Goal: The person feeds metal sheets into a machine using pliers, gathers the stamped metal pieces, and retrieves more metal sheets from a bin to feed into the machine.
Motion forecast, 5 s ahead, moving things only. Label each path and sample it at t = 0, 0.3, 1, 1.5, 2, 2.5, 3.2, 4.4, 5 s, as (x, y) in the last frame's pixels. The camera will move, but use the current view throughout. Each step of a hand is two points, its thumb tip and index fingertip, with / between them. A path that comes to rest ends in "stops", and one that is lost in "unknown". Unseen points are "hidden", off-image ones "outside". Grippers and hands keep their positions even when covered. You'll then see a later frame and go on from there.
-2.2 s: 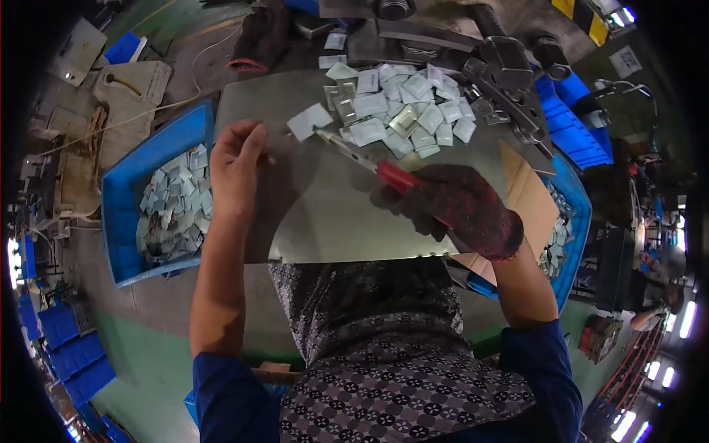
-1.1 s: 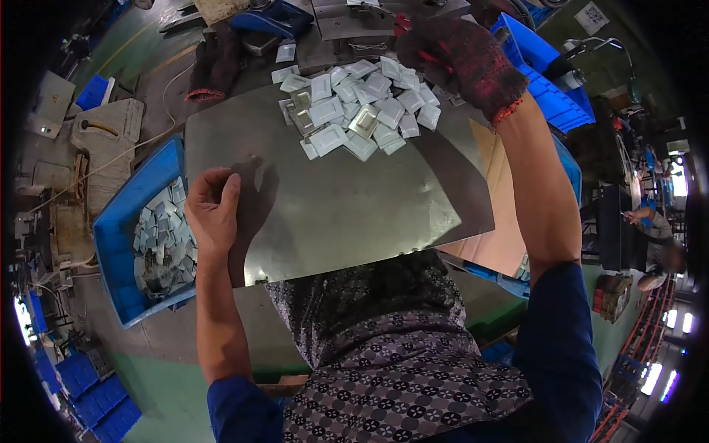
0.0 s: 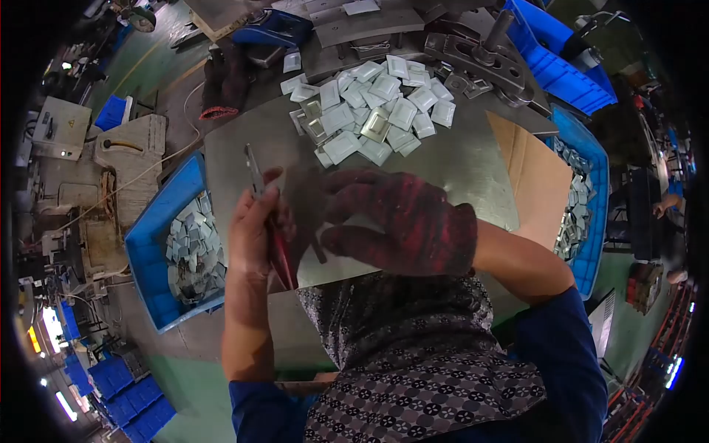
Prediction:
red-handled pliers: (269, 221) (233, 170) (233, 183) (233, 183) (233, 183) (233, 183) (233, 183) (267, 188) (301, 167)
pile of stamped metal pieces: (371, 110) (371, 110) (359, 121) (363, 133) (357, 139) (351, 159) (481, 195) hidden hidden
left hand: (268, 185)/(277, 173) (249, 171)/(225, 153) (367, 174)/(336, 87) (365, 189)/(333, 97) (355, 188)/(336, 104) (351, 211)/(347, 125) (487, 231)/(512, 170) (267, 209)/(253, 194) (298, 216)/(265, 185)
right hand: (347, 236)/(342, 211) (398, 178)/(406, 145) (362, 133)/(369, 71) (394, 155)/(398, 79) (373, 179)/(351, 96) (373, 181)/(350, 106) (501, 218)/(509, 156) (403, 236)/(394, 222) (301, 240)/(294, 226)

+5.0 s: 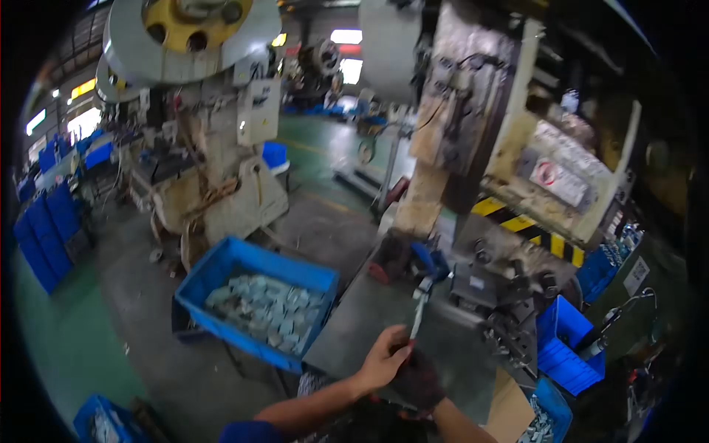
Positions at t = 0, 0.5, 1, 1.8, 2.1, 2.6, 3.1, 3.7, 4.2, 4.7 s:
red-handled pliers: (413, 332) (411, 336) (401, 339) (404, 336) (405, 336) (406, 340) (401, 338) stops
left hand: (406, 346)/(403, 325) (250, 301)/(242, 292) (256, 308)/(248, 302) (277, 298)/(253, 291) (281, 306)/(260, 298) (284, 332)/(276, 324) (282, 348)/(275, 342) (286, 357)/(283, 347) (282, 361)/(274, 354) (285, 361)/(279, 361)
right hand: (397, 357)/(395, 351) (409, 355)/(410, 347) (395, 352)/(397, 344) (385, 343)/(387, 334) (390, 344)/(391, 334) (401, 353)/(402, 344) (396, 349)/(396, 342) stops

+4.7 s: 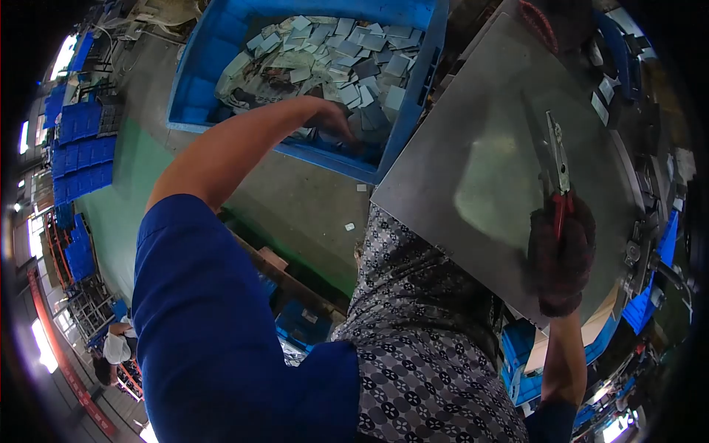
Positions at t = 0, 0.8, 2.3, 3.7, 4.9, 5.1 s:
red-handled pliers: (563, 193) (565, 194) (593, 163) (622, 158) (618, 142) (615, 140)
handful of flat metal sheets: hidden (369, 130) (525, 138) (535, 146) stops
left hand: (352, 151)/(346, 143) (392, 129)/(382, 134) (553, 166)/(548, 89) (368, 60)/(333, 42) (414, 80)/(401, 64) (407, 81)/(402, 61)
right hand: (548, 221)/(559, 204) (546, 222)/(558, 203) (578, 195)/(583, 183) (608, 163)/(601, 162) (595, 157)/(591, 146) (593, 159)/(588, 148)

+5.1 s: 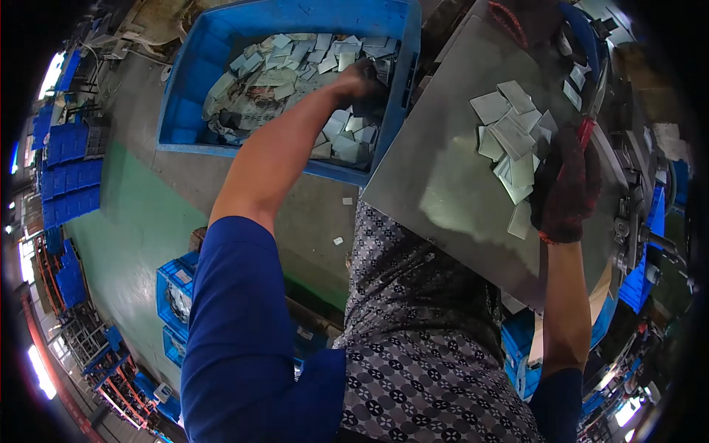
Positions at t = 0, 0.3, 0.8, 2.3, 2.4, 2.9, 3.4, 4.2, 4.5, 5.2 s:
red-handled pliers: (588, 120) (586, 119) (590, 123) (603, 214) (604, 216) (591, 194) (600, 138) (568, 260) (566, 265) (561, 276)
handful of flat metal sheets: (370, 89) (339, 83) (464, 101) (477, 165) stops
small square metal sheet: hidden hidden hidden (565, 119) (564, 118) (523, 101) (518, 96) (558, 140) (572, 178) (561, 182)
left hand: (384, 89)/(378, 71) (349, 78)/(346, 57) (504, 109)/(494, 57) (562, 133)/(565, 107) (561, 128)/(564, 108) (517, 90)/(519, 77) (527, 110)/(516, 87) (566, 138)/(561, 129) (565, 158)/(559, 150) (560, 171)/(554, 166)
right hand: (569, 141)/(563, 132) (565, 140)/(571, 125) (569, 142)/(562, 132) (585, 235)/(588, 218) (584, 240)/(587, 223) (571, 217)/(582, 197) (584, 161)/(583, 144) (560, 303)/(561, 264) (555, 307)/(556, 276) (550, 316)/(550, 289)

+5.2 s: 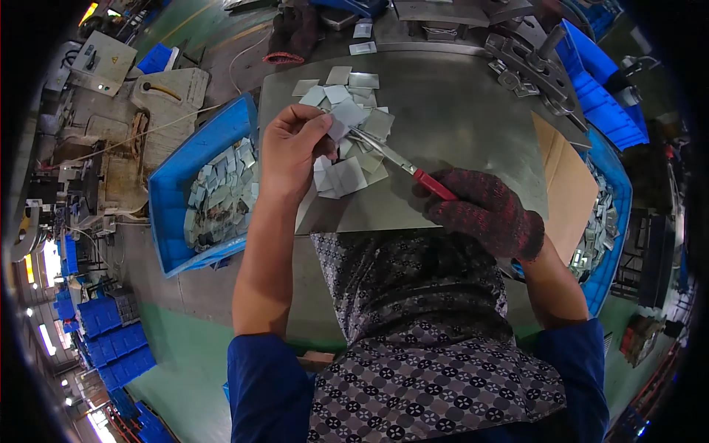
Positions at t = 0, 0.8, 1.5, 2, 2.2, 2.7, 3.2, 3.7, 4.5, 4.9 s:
red-handled pliers: (418, 174) (482, 15) (476, 10) (472, 8) (473, 16) (480, 40) (363, 152) (443, 119) (412, 152) (408, 153)
small square metal sheet: (346, 119) outside outside outside outside (465, 69) stops
small square metal sheet: hidden hidden hidden hidden hidden hidden hidden (314, 93) (307, 92) (333, 108)
left hand: (326, 116)/(324, 117) (289, 130)/(288, 131) (293, 130)/(291, 131) (294, 130)/(292, 131) (293, 130)/(290, 129) (285, 130)/(286, 131) (373, 135)/(408, 131) (308, 97)/(293, 89) (287, 90)/(283, 88) (315, 102)/(312, 99)
right hand: (443, 215)/(427, 194) (494, 21)/(493, 46) (488, 19)/(491, 50) (485, 16)/(485, 47) (473, 26)/(477, 49) (497, 70)/(486, 65) (407, 200)/(393, 156) (460, 161)/(450, 148) (447, 189)/(427, 164) (443, 191)/(420, 170)

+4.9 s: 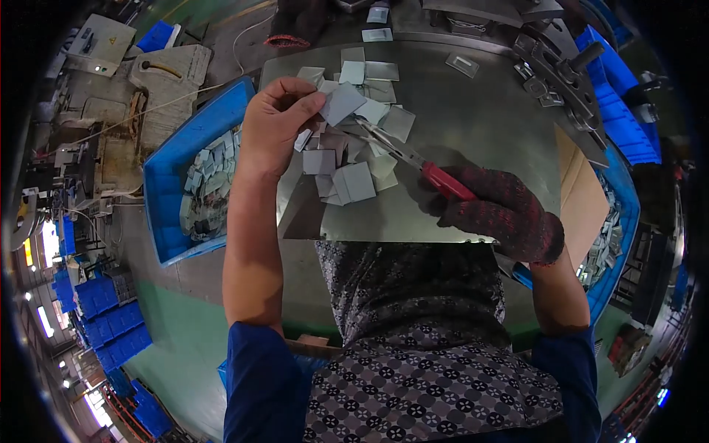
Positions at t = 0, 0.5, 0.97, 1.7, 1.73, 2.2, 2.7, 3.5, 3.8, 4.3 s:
red-handled pliers: (425, 168) (497, 73) (535, 48) (491, 94) (480, 105) (448, 134) (417, 146) (538, 44) (516, 16) (487, 103)
small square metal sheet: (341, 103) (435, 8) (474, 6) outside stops
small square metal sheet: hidden (308, 77) (308, 77) (308, 77) (308, 77) (302, 70) (340, 95) outside outside outside
left hand: (322, 98)/(319, 94) (276, 104)/(274, 104) (286, 107)/(283, 108) (284, 105)/(281, 91) (285, 102)/(283, 85) (293, 80)/(294, 64) (322, 88)/(323, 86) (280, 101)/(279, 101) (279, 102)/(279, 103) (311, 108)/(299, 81)
right hand: (460, 218)/(436, 188) (513, 116)/(492, 115) (563, 67)/(554, 88) (529, 138)/(513, 113) (521, 145)/(501, 126) (485, 169)/(460, 162) (454, 180)/(429, 169) (572, 75)/(554, 66) (531, 46)/(525, 49) (521, 143)/(508, 129)

